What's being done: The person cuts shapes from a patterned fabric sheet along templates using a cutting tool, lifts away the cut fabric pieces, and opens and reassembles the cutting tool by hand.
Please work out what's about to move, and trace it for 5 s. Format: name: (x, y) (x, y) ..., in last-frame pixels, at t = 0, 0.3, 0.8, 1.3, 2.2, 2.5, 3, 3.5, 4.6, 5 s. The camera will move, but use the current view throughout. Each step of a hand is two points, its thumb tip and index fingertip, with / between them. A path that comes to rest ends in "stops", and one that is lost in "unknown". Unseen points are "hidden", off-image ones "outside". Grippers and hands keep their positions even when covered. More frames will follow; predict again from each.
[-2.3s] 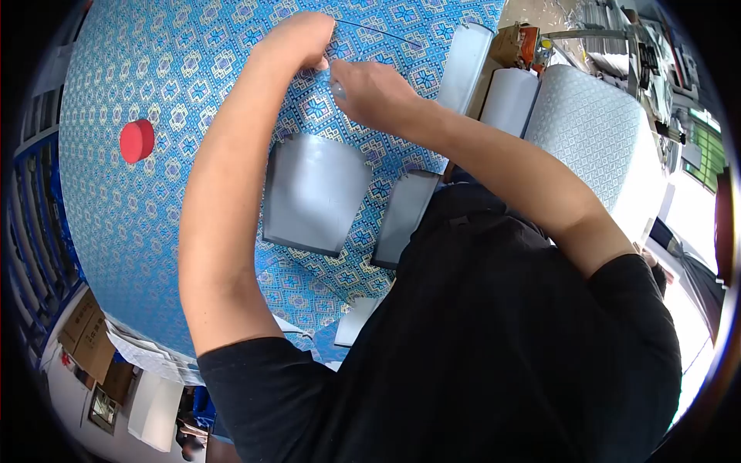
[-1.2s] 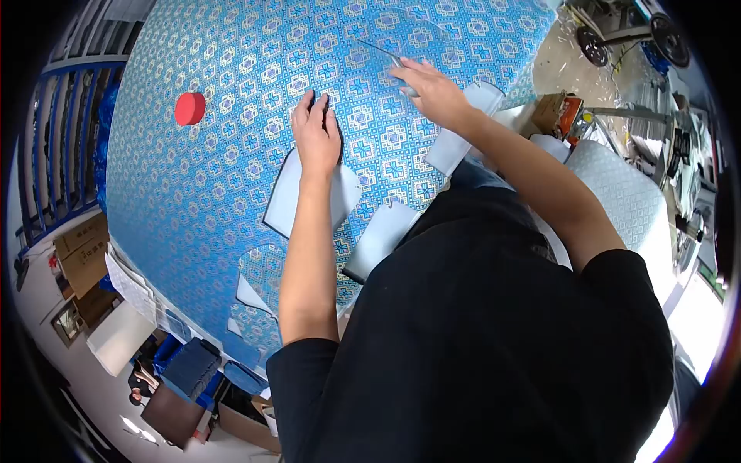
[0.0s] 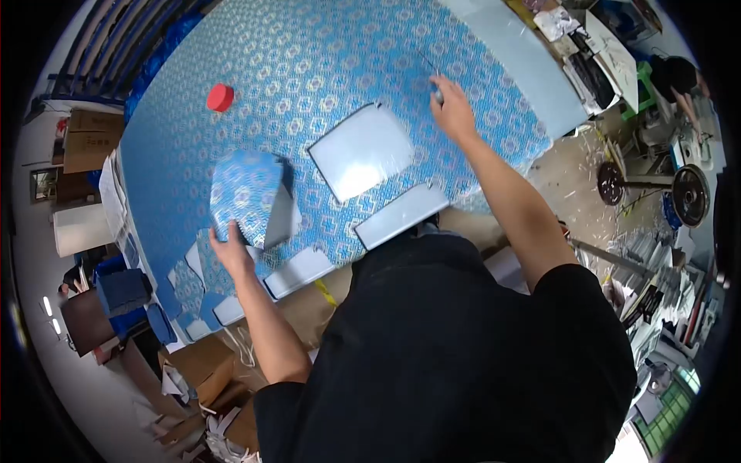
grey metal cutting knife: (438, 93) (455, 96) (452, 200) (440, 189) (446, 147) (451, 132) (446, 100) (381, 98) (289, 156) (282, 155)
cut blue patterned fabric piece: (247, 197) (218, 241) (218, 241) (218, 241) (218, 241) (218, 241) (218, 241) (218, 255) (215, 262) (191, 294)
left hand: (235, 223)/(219, 227) (275, 236)/(251, 230) (420, 212)/(428, 182) (421, 212)/(427, 183) (366, 221)/(352, 226) (332, 226)/(327, 231) (288, 272)/(281, 273) (226, 255)/(216, 268) (219, 277)/(207, 277) (185, 300)/(176, 294)
right hand: (434, 98)/(433, 79) (442, 96)/(448, 85) (446, 199)/(450, 194) (433, 187)/(440, 183) (439, 143)/(438, 141) (438, 134)/(440, 124) (438, 104)/(439, 87) (374, 105)/(376, 87) (284, 161)/(281, 144) (281, 162)/(277, 146)

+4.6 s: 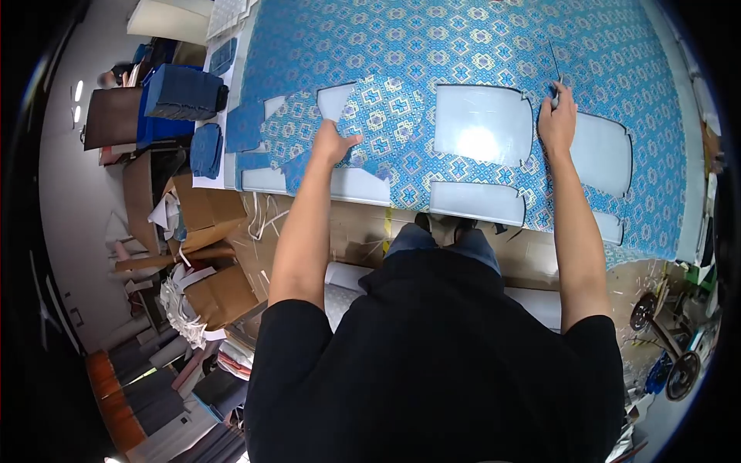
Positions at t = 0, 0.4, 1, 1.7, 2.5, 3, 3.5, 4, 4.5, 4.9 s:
grey metal cutting knife: (556, 98) (549, 91) (467, 85) (472, 86) hidden hidden (445, 95) (428, 121) (456, 143) (447, 154)
large blue patterned fabric sheet: (475, 58) (475, 58) (475, 58) (475, 58) (475, 58) (475, 58) (475, 58) (475, 58) (423, 62) (417, 65)
cut blue patterned fabric piece: (377, 119) (306, 134) (272, 134) (251, 131) (194, 153) (207, 151) (200, 148) (205, 154) stops
left hand: (360, 138)/(337, 128) (281, 138)/(271, 124) (258, 135)/(252, 124) (235, 133)/(228, 117) (179, 155)/(178, 149) (202, 145)/(190, 143) (220, 147)/(211, 141) (295, 120)/(293, 109) (304, 116)/(303, 122) (294, 122)/(301, 126)
right hand: (549, 97)/(555, 82) (543, 95)/(549, 79) (459, 87)/(472, 73) (462, 88)/(477, 76) (465, 89)/(481, 76) (466, 87)/(482, 74) (436, 96)/(450, 84) (419, 118)/(426, 111) (435, 151)/(441, 147) (422, 154)/(434, 154)

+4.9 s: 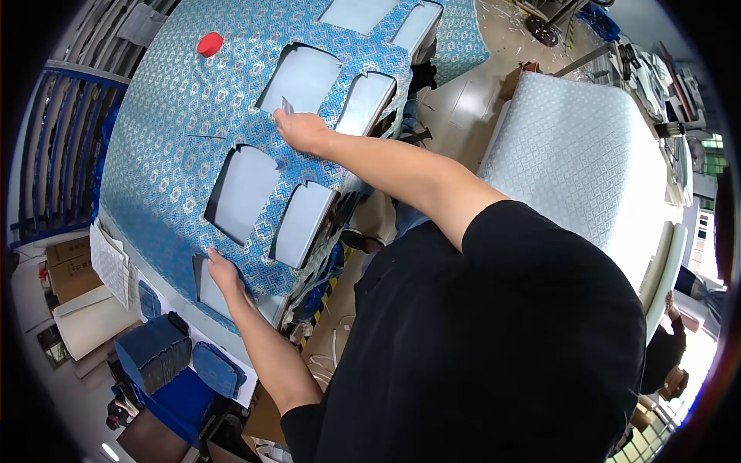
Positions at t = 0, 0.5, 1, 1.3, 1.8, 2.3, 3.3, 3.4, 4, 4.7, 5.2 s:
grey metal cutting knife: (287, 108) (301, 108) (304, 125) (322, 126) (322, 107) (316, 79) outside outside outside outside outside
large blue patterned fabric sheet: (214, 116) (205, 127) (183, 122) (185, 120) (204, 72) (204, 72) (303, 18) (271, 39) (266, 53) (265, 32) (270, 37)
left hand: (209, 246)/(221, 248) (215, 263)/(229, 262) (225, 268)/(240, 272) (240, 274)/(244, 280) (256, 180)/(263, 179) (323, 55)/(349, 65) outside outside outside outside outside
right hand: (280, 130)/(285, 121) (290, 133)/(299, 122) (296, 141)/(303, 131) (318, 142)/(320, 134) (322, 123)/(318, 91) (321, 102)/(327, 50) (448, 45)/(448, 56) (393, 26)/(386, 31) (395, 59)/(391, 66) (413, 43)/(411, 49) (515, 49)/(513, 53)

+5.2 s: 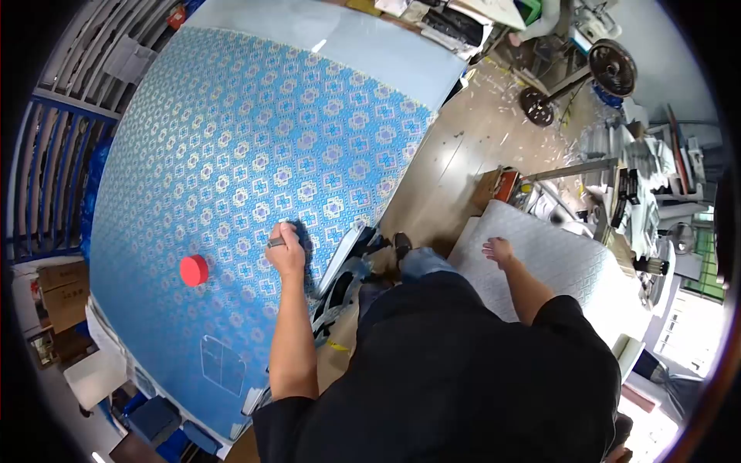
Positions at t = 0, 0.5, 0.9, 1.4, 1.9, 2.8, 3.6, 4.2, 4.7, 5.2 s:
grey metal cutting knife: (278, 242) (275, 251) (282, 248) (282, 251) (283, 247) (290, 248) (333, 178) (333, 182) (336, 183) (349, 182)
small metal blade: hidden hidden hidden hidden hidden hidden (396, 68) (338, 168) (340, 168) (350, 167)
left hand: (282, 224)/(292, 231) (277, 228)/(291, 234) (276, 231)/(291, 231) (275, 232)/(290, 231) (274, 231)/(289, 232) (288, 228)/(308, 230) (340, 174)/(341, 171) (344, 180)/(317, 168) (342, 188)/(315, 168) (356, 190)/(332, 172)
right hand: (489, 237)/(486, 238) (458, 40)/(458, 39) (432, 25)/(428, 26) (433, 24)/(432, 24) (436, 24)/(434, 23) (432, 23)/(435, 24) (389, 58)/(393, 65) (341, 164)/(349, 174) (340, 164)/(346, 170) (349, 167)/(355, 172)

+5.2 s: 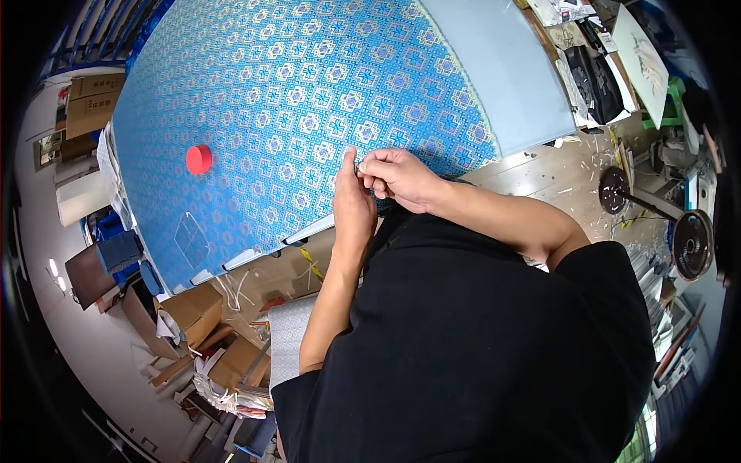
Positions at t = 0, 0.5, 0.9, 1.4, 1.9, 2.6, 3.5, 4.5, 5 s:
grey metal cutting knife: (360, 170) (359, 165) (352, 178) (376, 186) (362, 189) (367, 194) stops
small metal blade: (361, 167) (363, 158) (396, 139) (394, 140) (393, 139) (367, 174) (370, 183) stops
left hand: (363, 181)/(349, 151) (361, 170)/(345, 144) (357, 177)/(360, 159) (380, 185)/(391, 171) (366, 187)/(376, 173) (366, 189)/(379, 184) (375, 192)/(380, 204) (368, 189)/(376, 203) (370, 188)/(377, 202)
right hand: (361, 166)/(362, 175) (366, 159)/(374, 165) (398, 140)/(408, 142) (392, 138)/(401, 146) (395, 144)/(400, 134) (371, 164)/(369, 160) (379, 181)/(371, 176) (372, 179)/(378, 179) (373, 177)/(379, 177)

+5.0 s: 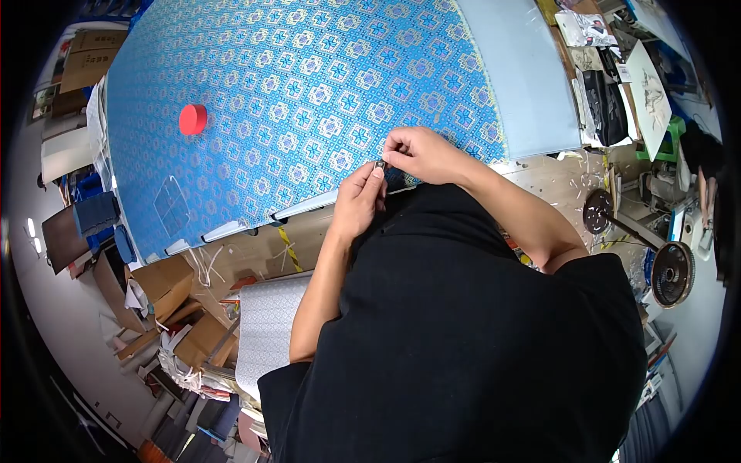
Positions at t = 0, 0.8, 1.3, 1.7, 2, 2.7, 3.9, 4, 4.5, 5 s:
grey metal cutting knife: (379, 176) (374, 184) (359, 180) (357, 178) (365, 169) (373, 163) (372, 150) (371, 147) (395, 132) (358, 175)
small metal blade: (382, 162) (384, 156) (367, 153) (364, 153) (370, 146) hidden hidden hidden hidden hidden
left hand: (380, 169)/(385, 185) (372, 172)/(382, 157) (355, 164)/(366, 149) (354, 163)/(363, 148) (364, 160)/(370, 143) (372, 163)/(377, 143) (371, 149)/(373, 129) (368, 146)/(369, 126) (401, 135)/(397, 116) (359, 177)/(355, 161)
right hand: (385, 157)/(391, 158) (385, 159)/(390, 163) (442, 122)/(437, 119) (444, 123)/(440, 121) (400, 143)/(396, 140) (391, 158)/(384, 155) (613, 101)/(613, 101) (626, 112)/(625, 111) (458, 128)/(454, 121) (365, 202)/(351, 184)

